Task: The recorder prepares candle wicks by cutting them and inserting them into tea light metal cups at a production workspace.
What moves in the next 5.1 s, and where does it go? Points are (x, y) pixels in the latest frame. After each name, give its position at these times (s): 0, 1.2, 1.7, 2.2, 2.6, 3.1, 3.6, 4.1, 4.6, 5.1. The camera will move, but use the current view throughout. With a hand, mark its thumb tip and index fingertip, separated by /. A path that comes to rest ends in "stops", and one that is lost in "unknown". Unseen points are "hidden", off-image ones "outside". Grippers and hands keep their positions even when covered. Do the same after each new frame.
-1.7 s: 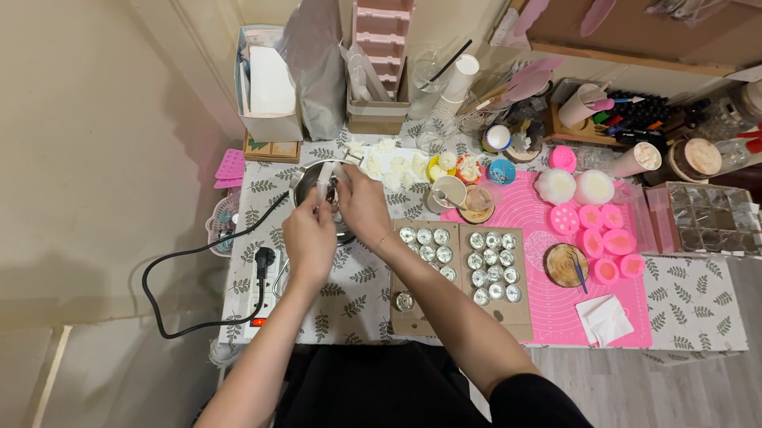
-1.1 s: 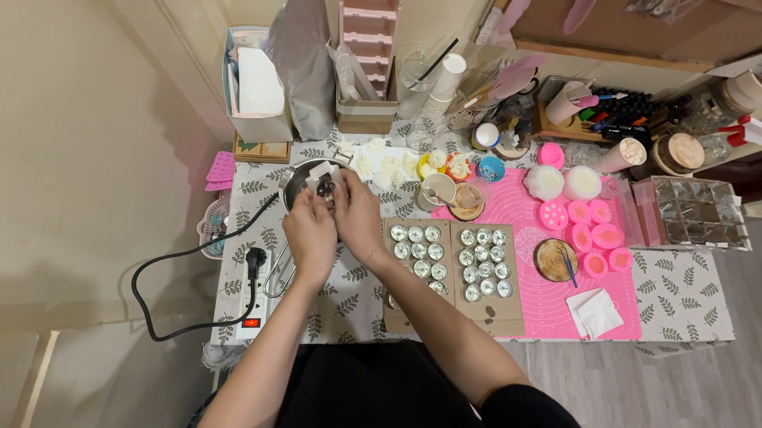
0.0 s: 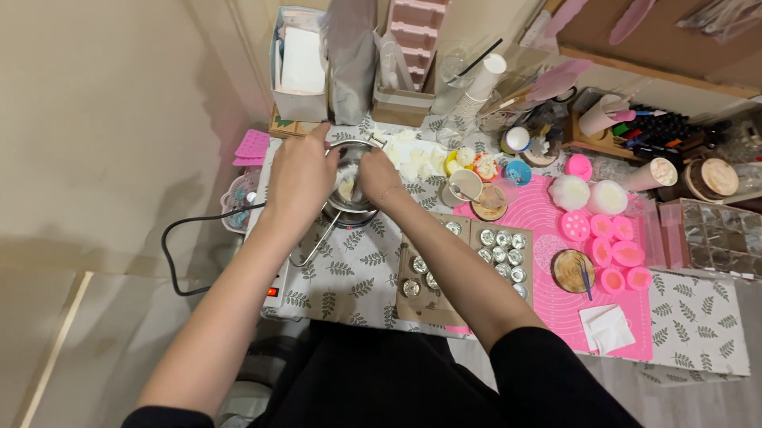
translucent white wax strip: (346, 181) (367, 184) stops
left hand: (333, 153)/(325, 131) (383, 186)/(374, 167) (590, 282)/(583, 266) (498, 237)/(482, 228) (416, 267)/(383, 258) (406, 221)/(372, 199) (381, 177)/(357, 143) (345, 202)/(339, 184) (353, 197)/(346, 177) (338, 194)/(329, 174)
right hand: (364, 176)/(366, 168) (482, 182)/(463, 173) (615, 330)/(633, 318) (589, 331)/(606, 312) (597, 327)/(616, 310) (577, 328)/(600, 315) (584, 328)/(601, 325) (594, 258)/(560, 264) (457, 125)/(459, 119) (428, 84)/(426, 74)

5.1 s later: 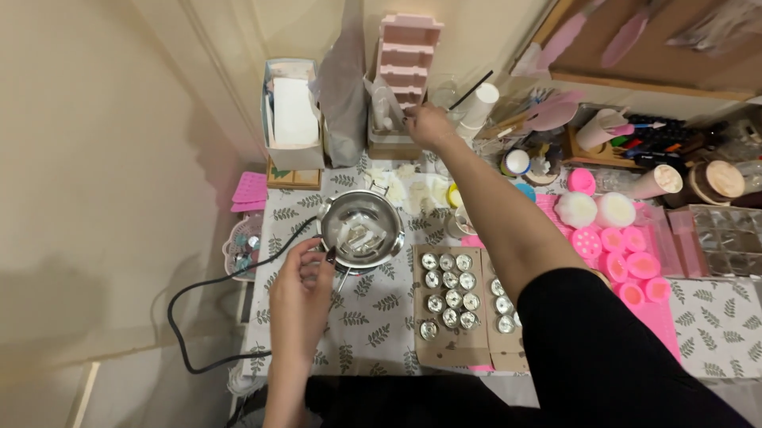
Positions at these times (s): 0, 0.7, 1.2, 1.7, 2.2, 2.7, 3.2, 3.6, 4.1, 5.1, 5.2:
translucent white wax strip: hidden hidden (424, 94) (406, 270) (412, 306) (430, 267) (368, 246) (347, 233) (353, 228) (341, 233) (343, 232)
left hand: (328, 264)/(317, 241) (317, 248)/(307, 227) (316, 244)/(306, 225) (391, 289)/(381, 282) (400, 315)/(388, 313) (418, 284)/(407, 268) (361, 268)/(359, 257) (342, 250)/(340, 239) (334, 245)/(335, 236) (333, 241)/(339, 260) (336, 243)/(345, 257)
right hand: (411, 122)/(408, 111) (391, 113)/(391, 85) (434, 71)/(444, 59) (426, 254)/(417, 257) (430, 309)/(430, 298) (454, 273)/(449, 259) (412, 239)/(402, 228) (378, 234)/(374, 215) (384, 231)/(368, 214) (575, 119)/(575, 116) (563, 112)/(570, 108)

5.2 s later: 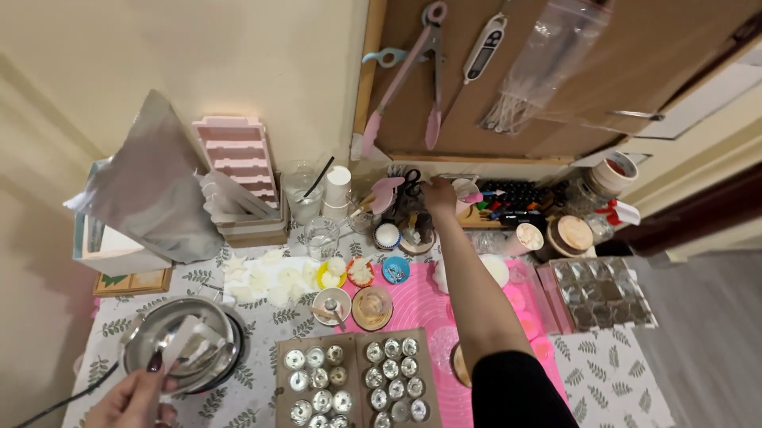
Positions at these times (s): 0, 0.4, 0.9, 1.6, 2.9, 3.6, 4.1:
translucent white wax strip: (171, 351) (164, 369) (169, 359) (154, 369) (156, 341) (83, 366) (100, 365)
black-handled scissors: (408, 187) (426, 183) (446, 327) (255, 426) (230, 387) outside outside
left hand: (156, 369)/(175, 381) (156, 381)/(177, 378) (154, 368)/(189, 360) (130, 390)/(164, 386) (139, 346)/(150, 325) (39, 383)/(59, 372) (57, 400)/(74, 401)
right hand: (423, 183)/(431, 179) (432, 173)/(430, 167) (461, 327)/(434, 318) outside (231, 402)/(222, 404) outside outside

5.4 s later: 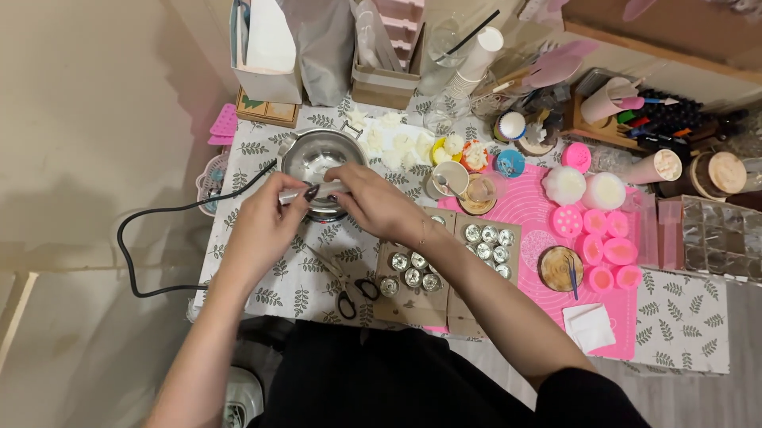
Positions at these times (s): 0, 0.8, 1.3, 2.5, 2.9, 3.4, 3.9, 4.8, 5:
translucent white wax strip: (313, 191) (327, 173) (318, 158) (325, 150) (322, 145) (313, 150) (302, 154) (311, 167) (310, 166)
left hand: (302, 205)/(296, 196) (308, 175)/(304, 170) (300, 153)/(313, 177) (304, 153)/(309, 175) (302, 145)/(309, 161) (293, 143)/(294, 171) (296, 155)/(299, 154) (267, 160)/(284, 167) (265, 161)/(285, 168)
right hand: (339, 198)/(331, 177) (349, 180)/(343, 163) (344, 158)/(332, 163) (346, 144)/(340, 169) (344, 147)/(335, 156) (337, 163)/(329, 142) (345, 168)/(337, 145) (348, 294)/(352, 281) (348, 288)/(353, 277)

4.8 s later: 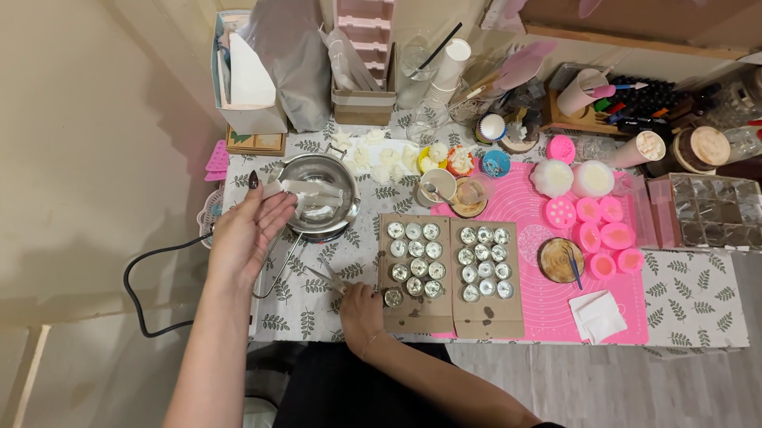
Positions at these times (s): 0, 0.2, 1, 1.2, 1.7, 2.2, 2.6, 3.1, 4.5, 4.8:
translucent white wax strip: (300, 188) (298, 187) (300, 187) (303, 186) (302, 189) (304, 189) (318, 186) (310, 188) (313, 184) hidden
black-handled scissors: (344, 287) (343, 286) (397, 282) (370, 260) (340, 255) (332, 248) (355, 252) (349, 251) (378, 317) (344, 314)
left hand: (257, 186)/(275, 191) (255, 187)/(275, 192) (257, 189)/(274, 191) (264, 188)/(282, 190) (278, 188)/(288, 197) (278, 184)/(289, 197) (303, 190)/(297, 179) (293, 181)/(299, 186) (302, 194)/(300, 188) (314, 189)/(309, 189)
right hand: (353, 307)/(356, 294) (353, 302)/(357, 291) (407, 286)/(388, 282) (380, 267)/(363, 272) (340, 265)/(331, 267) (324, 258)/(319, 266) (351, 262)/(352, 277) (357, 255)/(340, 266) (381, 326)/(376, 322) (355, 331)/(354, 316)

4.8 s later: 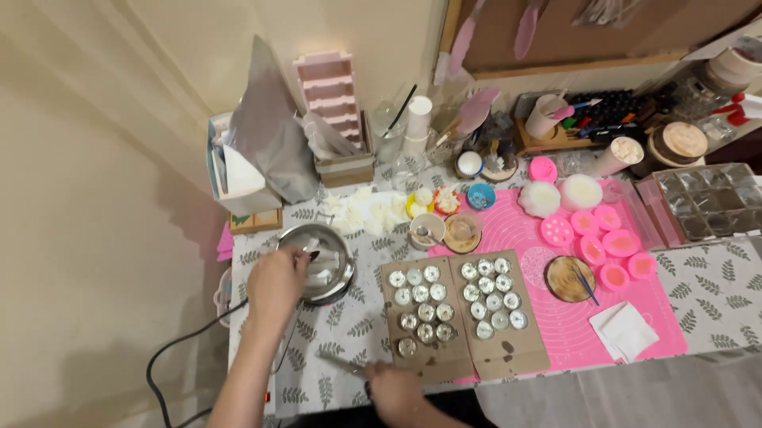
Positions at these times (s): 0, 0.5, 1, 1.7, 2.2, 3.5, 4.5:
translucent white wax strip: hidden hidden (323, 132) (322, 265) (298, 250) (294, 242) (301, 244)
black-handled scissors: (362, 372) (344, 360) stops
left hand: (306, 256)/(302, 257) (307, 258)/(308, 253) (310, 254)/(293, 233) (317, 276)/(305, 272) (296, 262)/(278, 265) (272, 257)/(281, 258) (281, 256)/(288, 264)
right hand: (375, 388)/(373, 372) (353, 267)/(360, 279) (325, 139)/(329, 133) (339, 266)/(335, 257) (306, 255)/(306, 243) (314, 232)/(308, 232) (317, 244)/(312, 232)

